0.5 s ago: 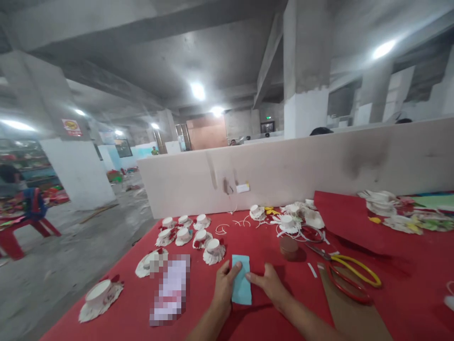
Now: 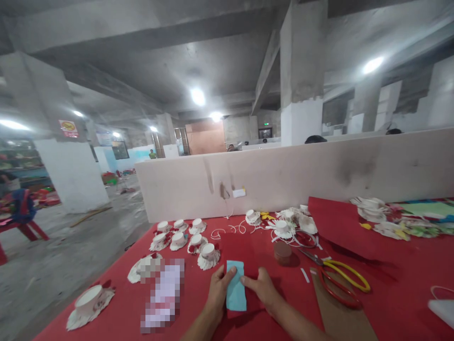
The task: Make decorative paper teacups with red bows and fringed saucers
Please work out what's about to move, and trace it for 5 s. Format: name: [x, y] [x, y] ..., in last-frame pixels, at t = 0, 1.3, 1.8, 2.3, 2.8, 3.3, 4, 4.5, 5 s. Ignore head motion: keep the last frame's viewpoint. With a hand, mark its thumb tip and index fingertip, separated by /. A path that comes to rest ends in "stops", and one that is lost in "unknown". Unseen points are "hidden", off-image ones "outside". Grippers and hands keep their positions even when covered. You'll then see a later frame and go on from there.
stack of light blue and red paper: [236, 285] [237, 286] [237, 287] [237, 285] [239, 284] [237, 285] [240, 283] [243, 271] [246, 273]
left hand: [236, 267]/[237, 269] [236, 268]/[236, 269] [236, 269]/[237, 267] [236, 270]/[236, 271] [237, 271]/[237, 266] [237, 271]/[237, 269] [237, 270]/[238, 270] [243, 261]/[241, 264] [247, 264]/[247, 262]
right hand: [240, 276]/[240, 268] [240, 274]/[241, 272] [241, 276]/[241, 265] [243, 273]/[243, 266] [243, 271]/[242, 267] [241, 277]/[240, 267] [243, 274]/[242, 267] [248, 267]/[246, 261] [250, 264]/[251, 258]

